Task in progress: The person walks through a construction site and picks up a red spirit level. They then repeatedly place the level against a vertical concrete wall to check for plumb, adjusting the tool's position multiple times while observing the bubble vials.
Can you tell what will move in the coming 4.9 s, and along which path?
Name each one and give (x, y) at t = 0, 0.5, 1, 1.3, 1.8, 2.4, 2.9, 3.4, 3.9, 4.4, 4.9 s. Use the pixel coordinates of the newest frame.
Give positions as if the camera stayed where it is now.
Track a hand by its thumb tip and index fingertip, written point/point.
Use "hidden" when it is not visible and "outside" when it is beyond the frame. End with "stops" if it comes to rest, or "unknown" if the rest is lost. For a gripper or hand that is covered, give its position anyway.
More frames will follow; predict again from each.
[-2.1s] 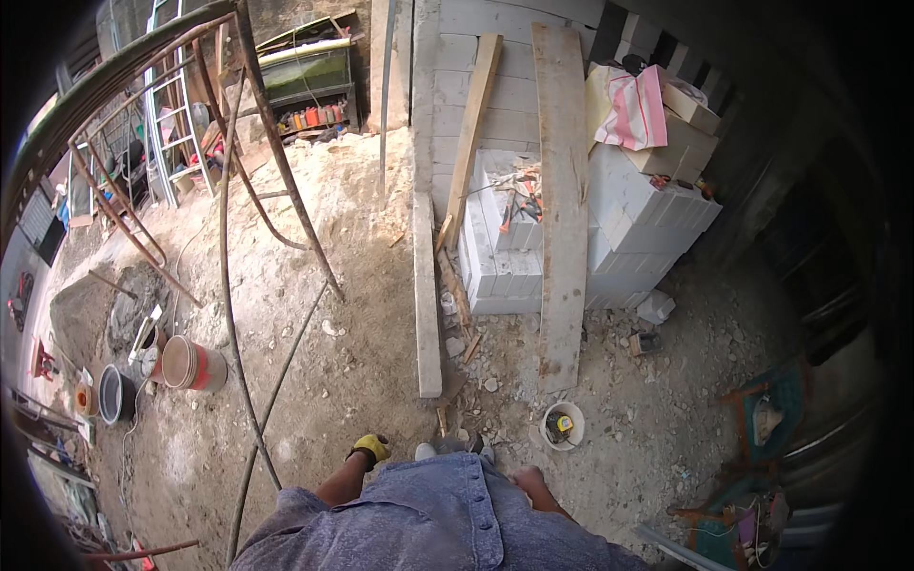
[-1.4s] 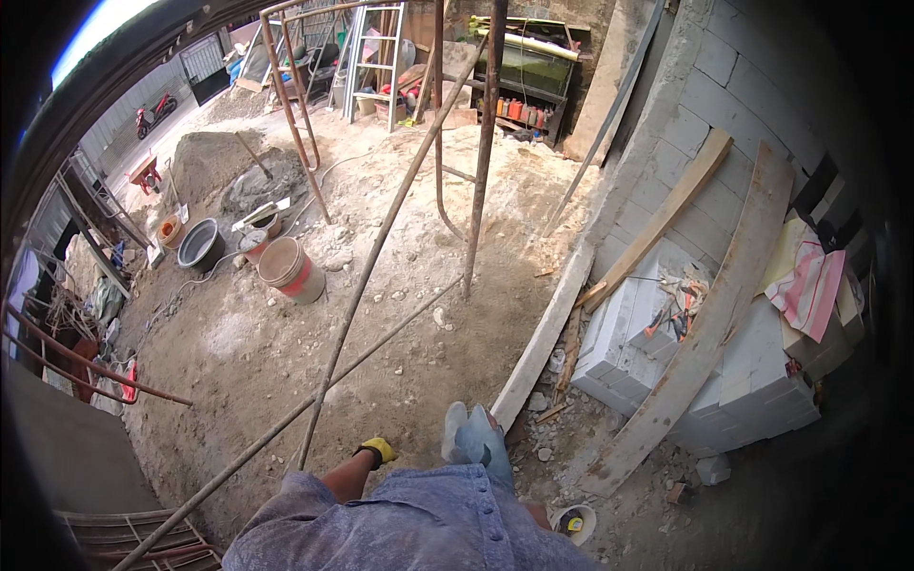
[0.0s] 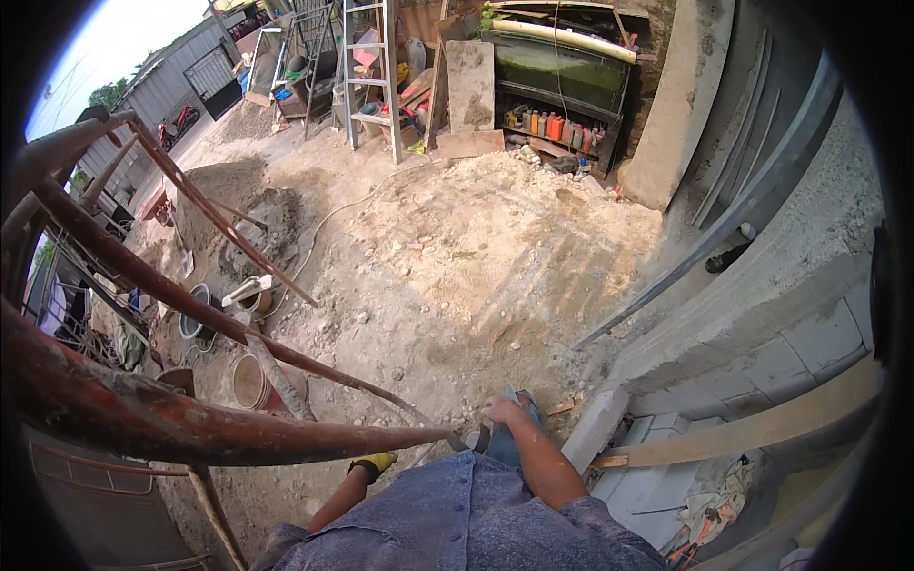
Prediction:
left hand: (393, 461)/(388, 451) (478, 498)/(475, 504) (467, 428)/(468, 436) (347, 324)/(345, 328) (293, 252)/(295, 257) (246, 255)/(246, 263) (254, 314)/(260, 321) (206, 315)/(208, 323) (169, 404)/(175, 410) (164, 449)/(169, 454) (116, 438)/(119, 443)
right hand: (477, 416)/(482, 409) (597, 344)/(596, 345) (563, 289)/(564, 291) (487, 239)/(488, 238) (446, 264)/(449, 264) (284, 167)/(286, 170) (210, 222)/(212, 229) (253, 252)/(255, 250) (171, 334)/(174, 334) (132, 382)/(135, 382) (146, 370)/(149, 367)

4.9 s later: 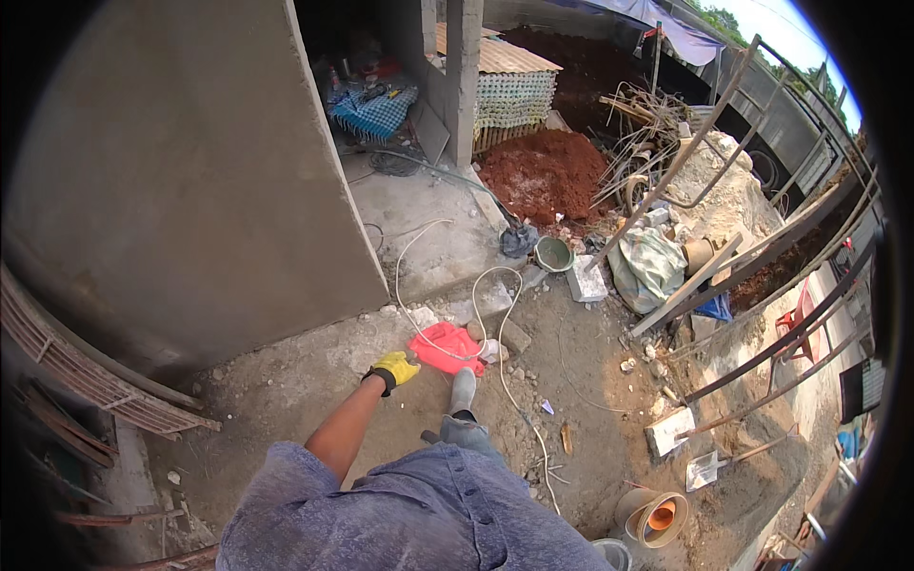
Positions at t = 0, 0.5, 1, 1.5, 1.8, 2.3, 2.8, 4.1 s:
red spirit level: hidden hidden hidden hidden hidden hidden (414, 135) (430, 121)
left hand: (417, 369)/(410, 358) (435, 249)/(425, 254) (444, 148)/(437, 155) (441, 131)/(441, 133) (443, 116)/(439, 119) (444, 125)/(440, 128) (441, 133)/(436, 135) (476, 120)/(469, 128)
right hand: (551, 528)/(554, 530) (520, 219)/(521, 218) (489, 183)/(489, 187) (435, 148)/(436, 150) (427, 149)/(424, 148) (436, 149)/(432, 152) (418, 146)/(414, 147) (370, 111)/(361, 138)

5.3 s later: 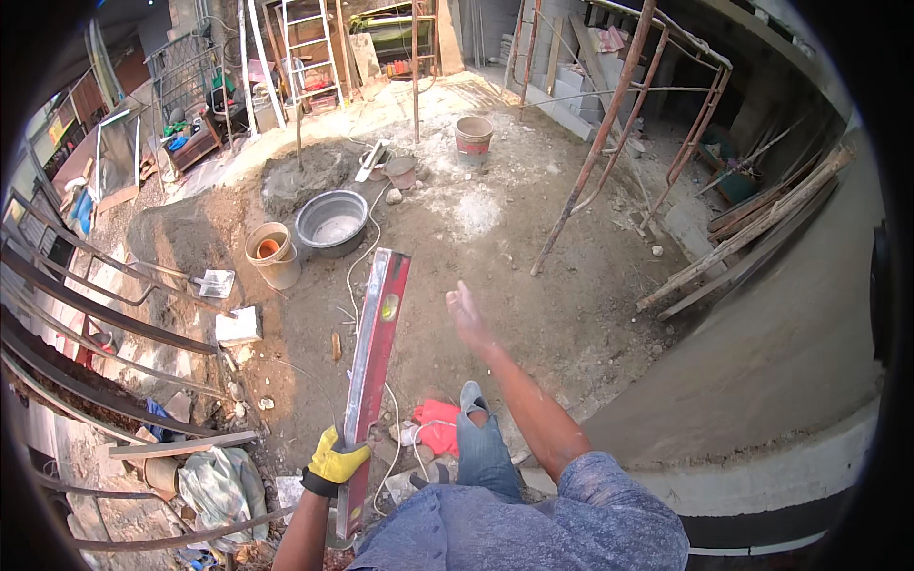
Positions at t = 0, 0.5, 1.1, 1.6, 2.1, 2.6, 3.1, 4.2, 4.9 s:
red spirit level: (371, 385) (442, 165) (497, 83) (479, 55) (465, 37) (464, 51) (455, 67) hidden (426, 91)
left hand: (377, 445)/(371, 418) (419, 99)/(426, 101) (433, 127)/(436, 129) (475, 51)/(479, 53) (445, 33)/(453, 34) (438, 55)/(441, 56) (433, 77)/(438, 78) unknown
right hand: (443, 296)/(449, 288) (440, 178)/(440, 176) (506, 66)/(502, 68) (482, 62)/(487, 56) (504, 65)/(506, 59) (503, 53)/(503, 54) (489, 50)/(485, 52) (465, 58)/(459, 53) (468, 54)/(468, 56)

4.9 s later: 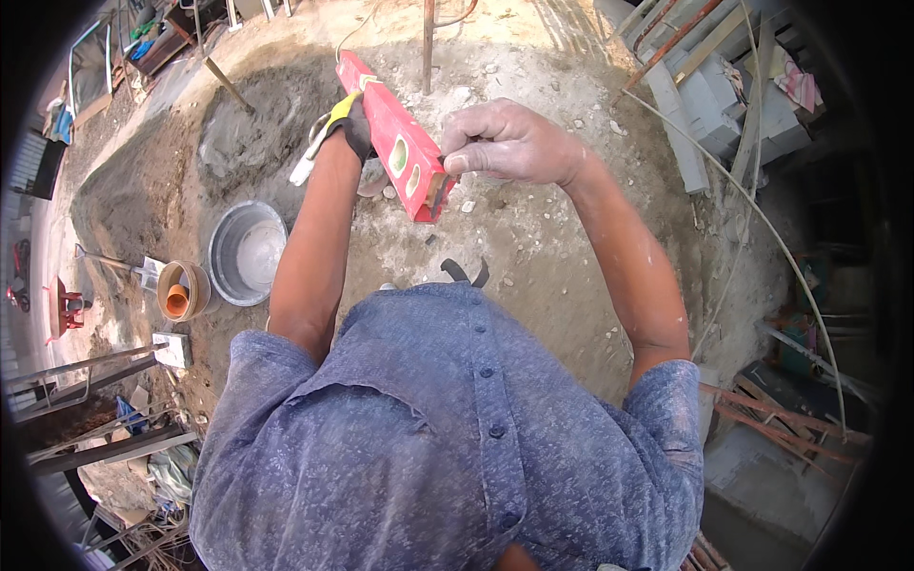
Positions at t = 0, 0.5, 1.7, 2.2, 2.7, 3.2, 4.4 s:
red spirit level: (381, 114) (377, 130) (608, 155) (466, 84) (404, 32) (365, 16) outside
left hand: (358, 91)/(379, 92) (346, 106)/(373, 96) outside outside outside (244, 22)/(255, 23) outside
right hand: (449, 168)/(451, 170) (556, 176)/(558, 184) (603, 243)/(619, 202) (525, 160)/(531, 127) (485, 97)/(487, 71) (432, 34)/(422, 18) outside

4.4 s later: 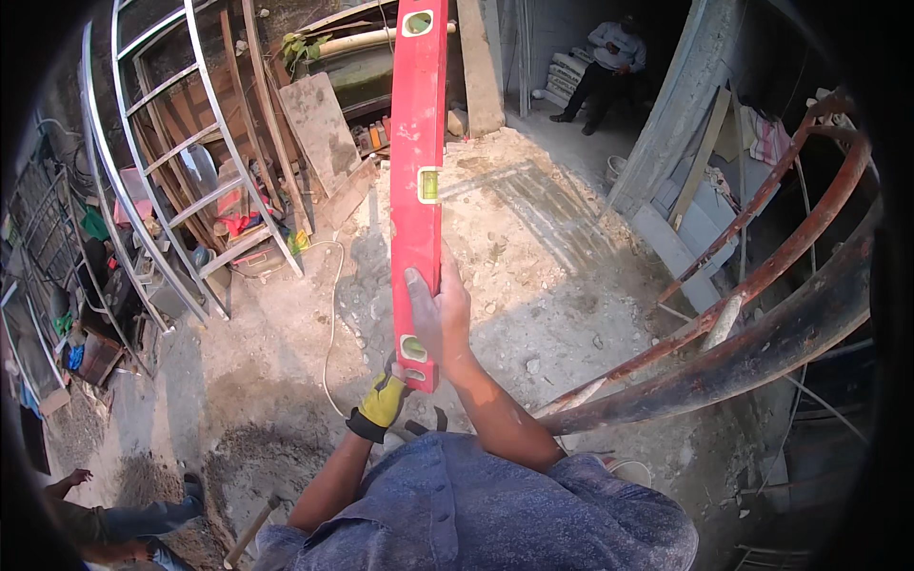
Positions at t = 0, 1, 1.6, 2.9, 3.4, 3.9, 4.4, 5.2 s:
red spirit level: (416, 186) (565, 147) (618, 133) (667, 140) (668, 145) (636, 211) (635, 267) (658, 123)
left hand: (396, 369)/(406, 352) (495, 167)/(501, 147) (562, 109)/(566, 101) (633, 112)/(637, 103) (642, 127)/(648, 122) (634, 176)/(637, 192) (654, 272)/(642, 282) (652, 128)/(662, 148)
right hand: (408, 279)/(426, 244) (599, 152)/(590, 141) (642, 154)/(637, 148) (683, 167)/(679, 163) (675, 166)/(669, 164) (638, 229)/(632, 225) (640, 255)/(641, 264) (663, 134)/(666, 124)

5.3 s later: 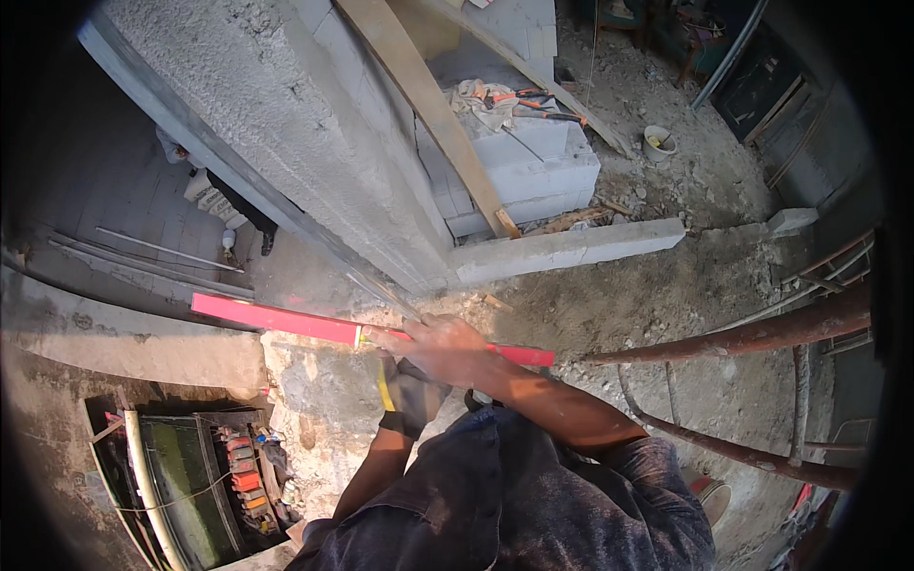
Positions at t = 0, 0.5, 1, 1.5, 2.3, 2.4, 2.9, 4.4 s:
red spirit level: (364, 335) (348, 351) (332, 362) (242, 428) (136, 335) (132, 334) (121, 324) (120, 278)
long gray metal straightedges: (150, 273) (150, 273) (150, 273) (150, 273) (150, 273) (150, 273) (150, 273) (140, 213)
left hand: (365, 353)/(414, 332) (186, 410)/(199, 392) (229, 448)/(230, 442) (199, 499)/(199, 498) (105, 360)/(107, 361) (109, 352)/(112, 355) (114, 333)/(114, 340) (120, 280)/(120, 282)
right hand: (409, 356)/(375, 332) (386, 338)/(351, 341) (380, 342)/(344, 337) (265, 405)/(243, 406) (162, 322)/(151, 317) (157, 322)/(147, 319) (129, 273)/(126, 261) (118, 231)/(118, 210)

